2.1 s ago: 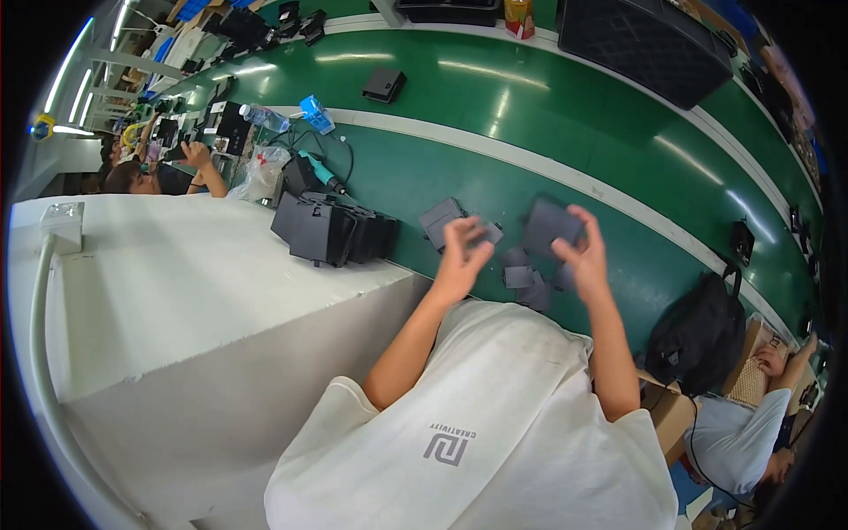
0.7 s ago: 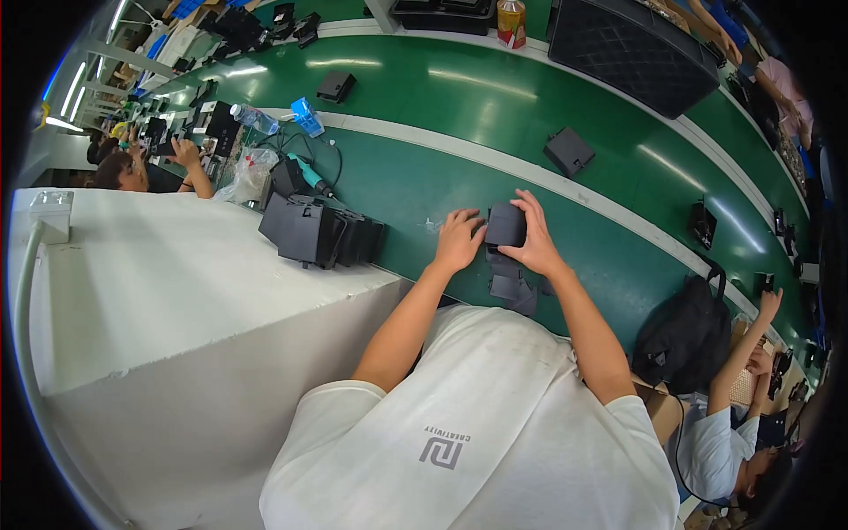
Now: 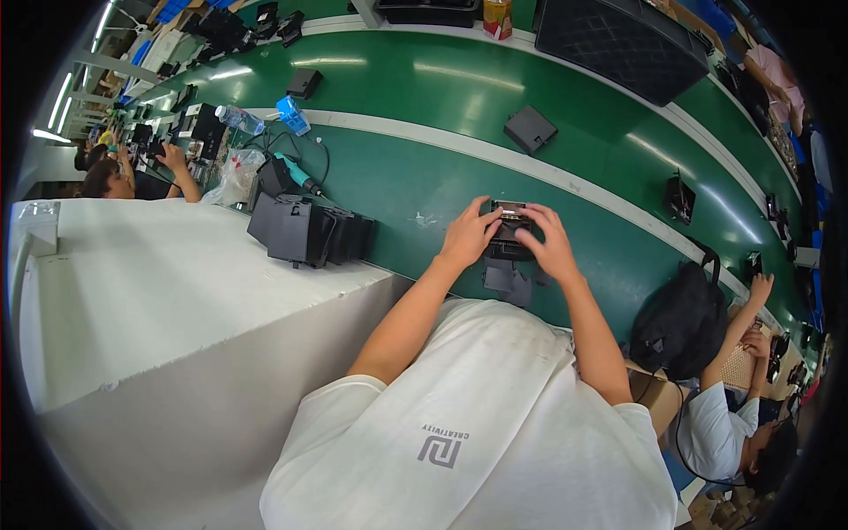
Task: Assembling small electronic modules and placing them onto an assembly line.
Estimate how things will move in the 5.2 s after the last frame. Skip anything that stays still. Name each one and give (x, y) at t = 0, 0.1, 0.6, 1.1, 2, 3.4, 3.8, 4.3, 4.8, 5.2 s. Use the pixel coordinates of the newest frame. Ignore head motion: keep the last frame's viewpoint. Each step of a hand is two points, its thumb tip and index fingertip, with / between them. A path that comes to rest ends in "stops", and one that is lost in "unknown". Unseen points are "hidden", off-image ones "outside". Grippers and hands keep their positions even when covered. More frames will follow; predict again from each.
black electronic module: (509, 229) (510, 229) (504, 231) (510, 230) (506, 222) (528, 117) (511, 96) (482, 83) stops
black electronic module: (680, 197) (680, 197) (680, 197) (680, 197) (680, 197) (680, 197) (578, 110) (554, 150) (558, 185) (560, 207)
left hand: (494, 225)/(498, 211) (495, 224)/(499, 212) (492, 226)/(498, 211) (492, 228)/(500, 212) (486, 239)/(488, 213) (496, 151)/(483, 135) (482, 135)/(469, 115) (516, 198)/(507, 173) (514, 226)/(499, 185) (522, 241)/(506, 196)
right hand: (515, 245)/(519, 217) (520, 227)/(527, 216) (508, 250)/(513, 226) (508, 263)/(513, 225) (512, 239)/(505, 201) (556, 152)/(580, 116) (550, 158)/(565, 121) (543, 198)/(563, 166) (520, 240)/(552, 189) (514, 251)/(551, 197)

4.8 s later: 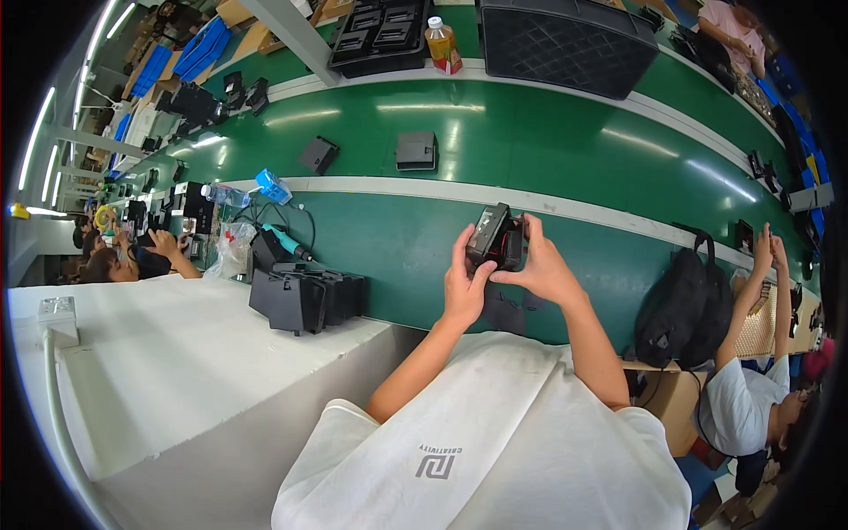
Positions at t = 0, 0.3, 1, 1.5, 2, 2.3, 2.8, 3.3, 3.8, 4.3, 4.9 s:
black electronic module: (498, 238) (499, 250) (487, 293) (488, 290) (508, 292) (502, 292) (449, 297) (464, 263) (483, 171) (488, 147) (436, 157)
black electronic module: (743, 237) (743, 237) (743, 237) (743, 237) (743, 237) (743, 237) (743, 237) (743, 237) (743, 237) (688, 200) (588, 242)
black battery cover: (533, 299) (534, 297) (538, 291) (531, 283) (507, 304) (501, 305) (456, 304) (466, 275) (480, 181) (482, 157) (436, 162)
pile of black battery covers: (504, 313) (504, 313) (504, 313) (504, 313) (504, 313) (504, 313) (486, 292) (533, 261) (537, 252) (549, 256) (549, 256)
left hand: (492, 263)/(470, 226) (500, 277)/(478, 236) (473, 302)/(461, 278) (468, 295)/(462, 276) (493, 298)/(490, 272) (492, 305)/(484, 273) (436, 297)/(440, 288) (440, 255)/(446, 252) (464, 173)/(448, 174) (489, 182)/(482, 166) (503, 240)/(512, 235)
right hand: (499, 276)/(523, 218) (495, 287)/(522, 227) (526, 297)/(530, 271) (546, 287)/(544, 272) (528, 300)/(521, 289) (523, 303)/(517, 283) (496, 314)/(491, 284) (530, 270)/(532, 242) (549, 275)/(551, 255) (663, 218)/(680, 211) (542, 308)/(537, 284)

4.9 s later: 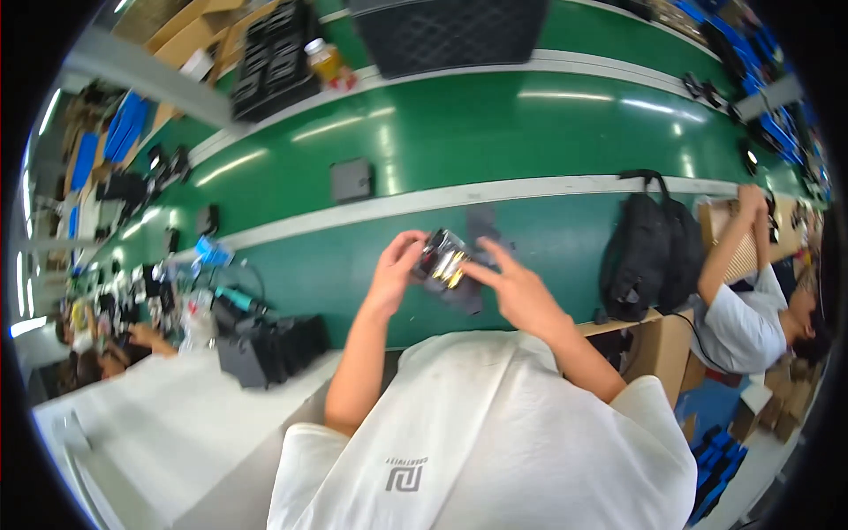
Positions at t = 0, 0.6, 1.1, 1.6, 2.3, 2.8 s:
black electronic module: (443, 261) (410, 330) (424, 328) (410, 312) (421, 314) (522, 307)
black battery cover: hidden (472, 239) (472, 239) (474, 225) (441, 297) (470, 290)
left hand: (423, 249)/(432, 240) (430, 284)/(423, 272) (431, 301)/(425, 291) (405, 300)/(402, 288) (423, 297)/(415, 280) (447, 272)/(434, 257)
right hand: (482, 303)/(468, 282) (462, 313)/(457, 280) (459, 292)/(461, 265) (479, 234)/(477, 213) (462, 309)/(453, 293) (474, 277)/(486, 243)

